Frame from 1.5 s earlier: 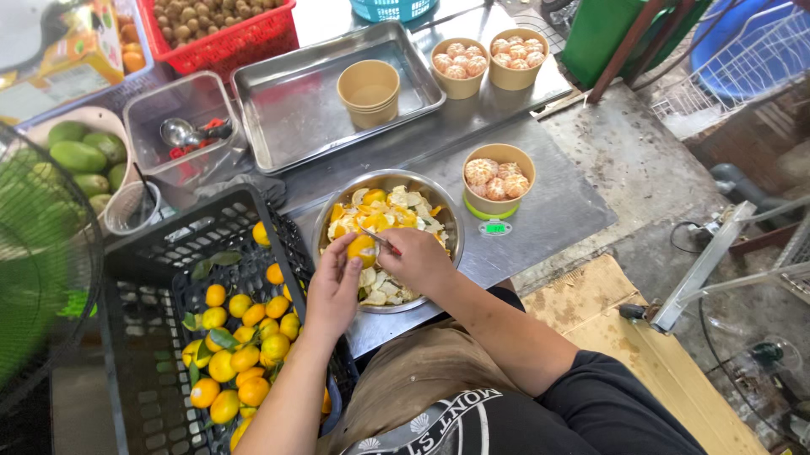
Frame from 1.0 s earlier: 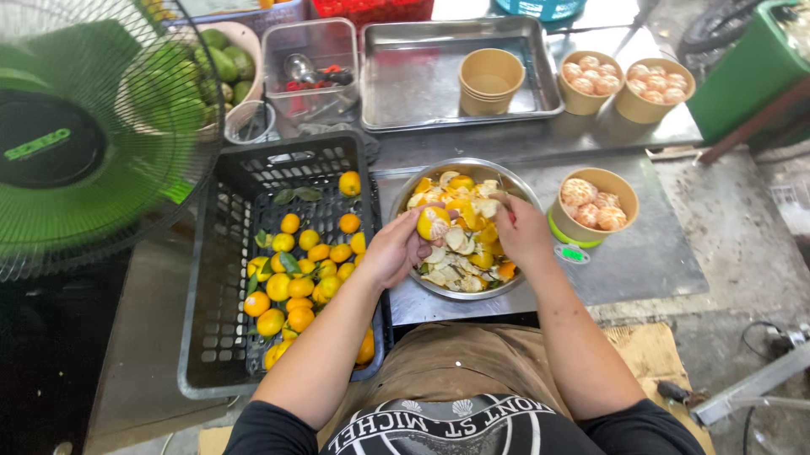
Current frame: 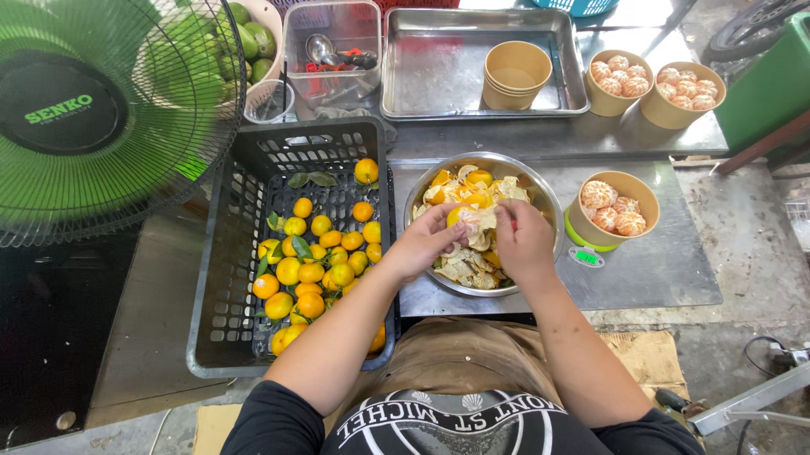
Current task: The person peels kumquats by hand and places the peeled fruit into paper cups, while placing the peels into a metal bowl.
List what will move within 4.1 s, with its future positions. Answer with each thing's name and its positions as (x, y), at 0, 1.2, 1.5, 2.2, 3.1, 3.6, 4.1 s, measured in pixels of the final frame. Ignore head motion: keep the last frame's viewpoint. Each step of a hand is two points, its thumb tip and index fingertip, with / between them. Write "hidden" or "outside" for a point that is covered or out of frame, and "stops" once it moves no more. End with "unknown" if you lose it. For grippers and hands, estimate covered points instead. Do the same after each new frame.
small red-handled knife: (513, 224) hidden hidden (499, 230) (481, 234) (471, 236) hidden
left hand: (463, 229)/(464, 208) (456, 225)/(463, 210) (468, 242)/(455, 216) (454, 220)/(460, 201) (445, 212)/(468, 210) (441, 206)/(462, 215) (443, 215)/(467, 218)
right hand: (499, 210)/(502, 205) (487, 213)/(493, 216) (482, 221)/(486, 220) (466, 226)/(471, 207) (503, 213)/(505, 185) (478, 249)/(463, 212) (492, 223)/(484, 195)

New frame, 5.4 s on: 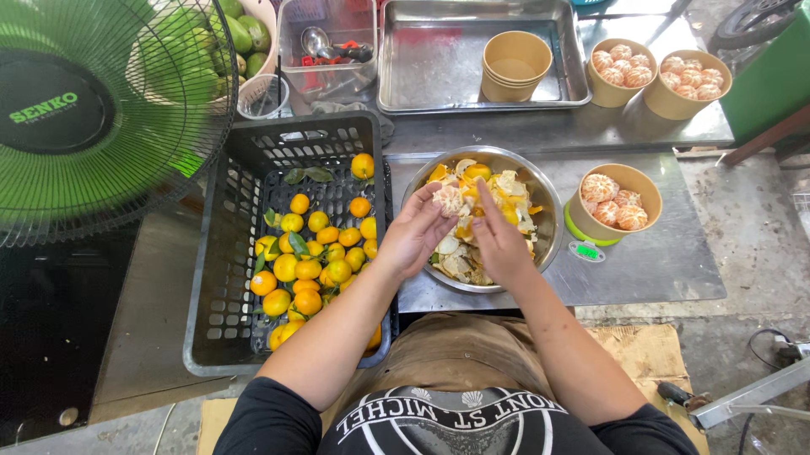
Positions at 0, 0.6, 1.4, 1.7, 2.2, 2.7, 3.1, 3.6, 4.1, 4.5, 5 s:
small kumquat: (448, 201) (450, 213) (442, 203) (438, 209) (446, 212) (443, 227) (436, 232) (442, 223) (445, 201) stops
small red-handled knife: hidden hidden hidden hidden (462, 227) (459, 234) (457, 240) hidden hidden hidden (484, 203)
left hand: (435, 207)/(440, 190) (441, 203)/(456, 192) (428, 195)/(448, 185) (421, 194)/(441, 187) (442, 205)/(455, 184) (438, 205)/(465, 211) (428, 197)/(449, 225) (436, 200)/(469, 221) (435, 206)/(440, 184) stops
right hand: (479, 225)/(485, 188) (480, 221)/(471, 190) (484, 220)/(480, 197) (482, 232)/(473, 202) (473, 239)/(461, 205) (471, 243)/(455, 215) (465, 250)/(448, 221) (488, 223)/(481, 202) (467, 227)/(464, 193) (466, 222)/(461, 189) (488, 213)/(484, 188)

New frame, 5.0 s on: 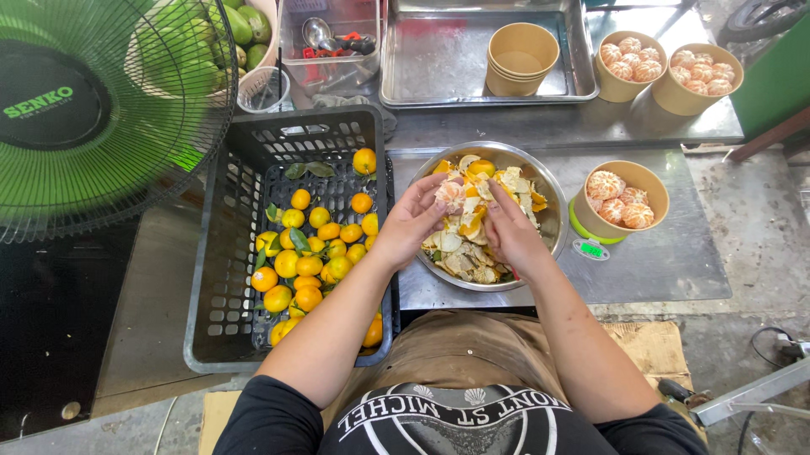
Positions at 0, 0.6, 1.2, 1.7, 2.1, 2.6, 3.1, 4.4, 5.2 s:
small kumquat: (449, 196) (454, 204) (447, 201) (455, 203) (459, 205) (453, 197) (449, 197) (636, 194) (636, 182)
small red-handled knife: (489, 198) (494, 202) (489, 202) (501, 225) hidden hidden hidden hidden (671, 164)
left hand: (444, 201)/(448, 175) (444, 207)/(454, 189) (434, 201)/(449, 183) (451, 213)/(459, 185) (455, 221)/(460, 190) (443, 206)/(450, 185) (440, 201)/(449, 187) (459, 236)/(459, 194) (456, 237)/(460, 206)
right hand: (493, 208)/(488, 183) (499, 203)/(490, 179) (495, 209)/(483, 188) (487, 226)/(497, 185) (484, 217)/(472, 190) (480, 224)/(472, 191) (488, 219)/(480, 189) (621, 209)/(636, 202) (642, 179)/(651, 179)

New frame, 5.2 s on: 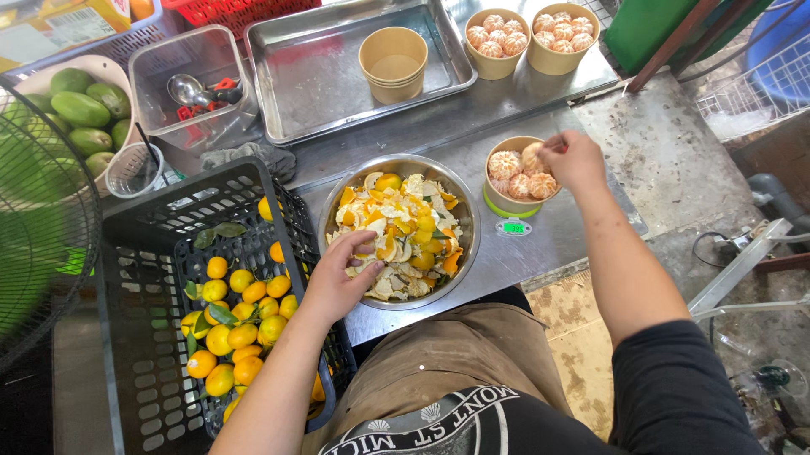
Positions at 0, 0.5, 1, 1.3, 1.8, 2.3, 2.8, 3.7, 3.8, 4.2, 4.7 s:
small kumquat: (535, 157) (523, 151) (515, 154) (511, 156) (502, 159) stops
large orange kumquat: (266, 209) (266, 209) (266, 209) (266, 209) (266, 209) (266, 209) (273, 218) (347, 272) (344, 270) (335, 271) (346, 275)
small red-handled knife: (558, 131) (539, 127) (540, 125) (518, 167) (529, 244) (561, 261) (507, 260) (382, 258) (376, 264) (372, 280) (401, 289)
left hand: (379, 267)/(373, 235) (380, 270)/(376, 242) (427, 325)/(434, 299) (477, 357)/(471, 345) (317, 333)/(347, 318) (266, 327)/(240, 262) (287, 213)/(271, 208) (328, 250)/(365, 238) (326, 249)/(367, 240) (329, 251)/(363, 247) (345, 251)/(374, 253)
right hand: (539, 152)/(548, 149) (525, 151)/(536, 148) (531, 141)/(543, 131) (494, 166)/(499, 153) (504, 251)/(502, 215) (535, 263)/(532, 237) (503, 330)/(494, 301) (409, 296)/(386, 248) (405, 294)/(377, 247) (386, 288)/(356, 258) (402, 260)/(387, 241)

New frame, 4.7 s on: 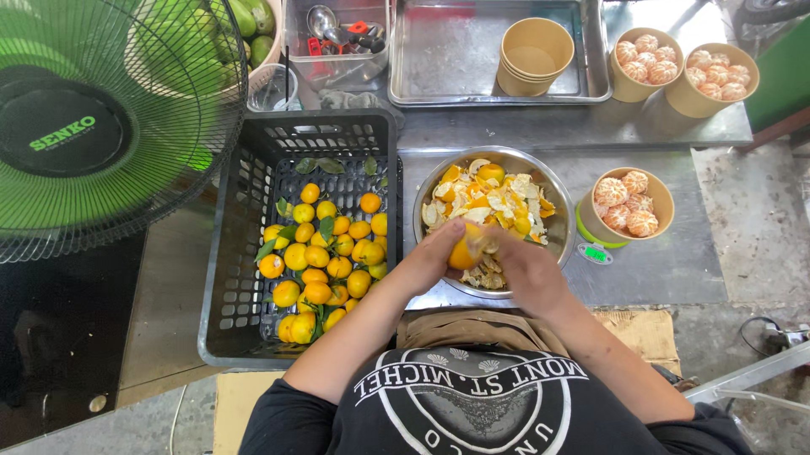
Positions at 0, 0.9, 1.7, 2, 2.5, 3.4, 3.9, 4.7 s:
large orange kumquat: (464, 249) (456, 240) (428, 211) (441, 234) (446, 234) (441, 233) (441, 219) (445, 227)
small red-handled knife: (506, 280) (541, 308) (515, 302) (551, 288) (535, 297) (542, 288) stops
left hand: (458, 224)/(481, 235) (472, 264)/(464, 216) (417, 214)/(438, 196) (464, 255)/(451, 205) (465, 258)/(454, 213) (463, 255)/(449, 206) (433, 220)/(451, 202) (460, 251)/(450, 201)
right hand: (507, 251)/(499, 229) (500, 266)/(480, 238) (489, 251)/(471, 218) (494, 252)/(472, 219) (490, 254)/(469, 223) (491, 251)/(467, 222) (471, 251)/(462, 210) (491, 248)/(469, 220)

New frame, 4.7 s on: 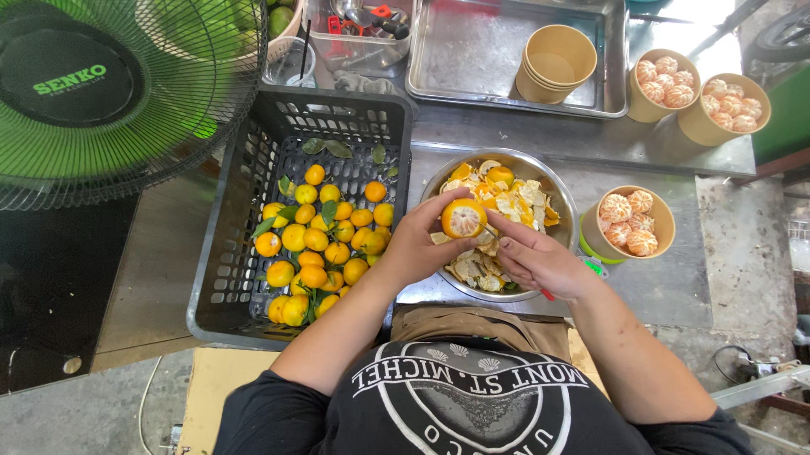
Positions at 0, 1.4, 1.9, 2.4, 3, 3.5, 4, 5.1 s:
large orange kumquat: (463, 219) (458, 215) (442, 207) (460, 220) (448, 204) (468, 229) (481, 224) (491, 199)
small red-handled knife: (544, 291) (534, 293) (507, 290) (552, 290) (531, 257) (515, 231) (513, 221) (533, 199)
left hand: (473, 245)/(468, 192) (470, 237)/(467, 192) (428, 203)/(451, 186) (467, 244)/(468, 193) (446, 219)/(454, 180) (472, 249)/(479, 205) (481, 246)/(489, 204) (492, 229)/(493, 189)
right hand: (503, 244)/(482, 214) (497, 243)/(478, 212) (489, 241)/(484, 198) (498, 244)/(478, 213) (475, 242)/(466, 210) (485, 235)/(479, 214) (496, 225)/(501, 202) (515, 195)/(515, 186)

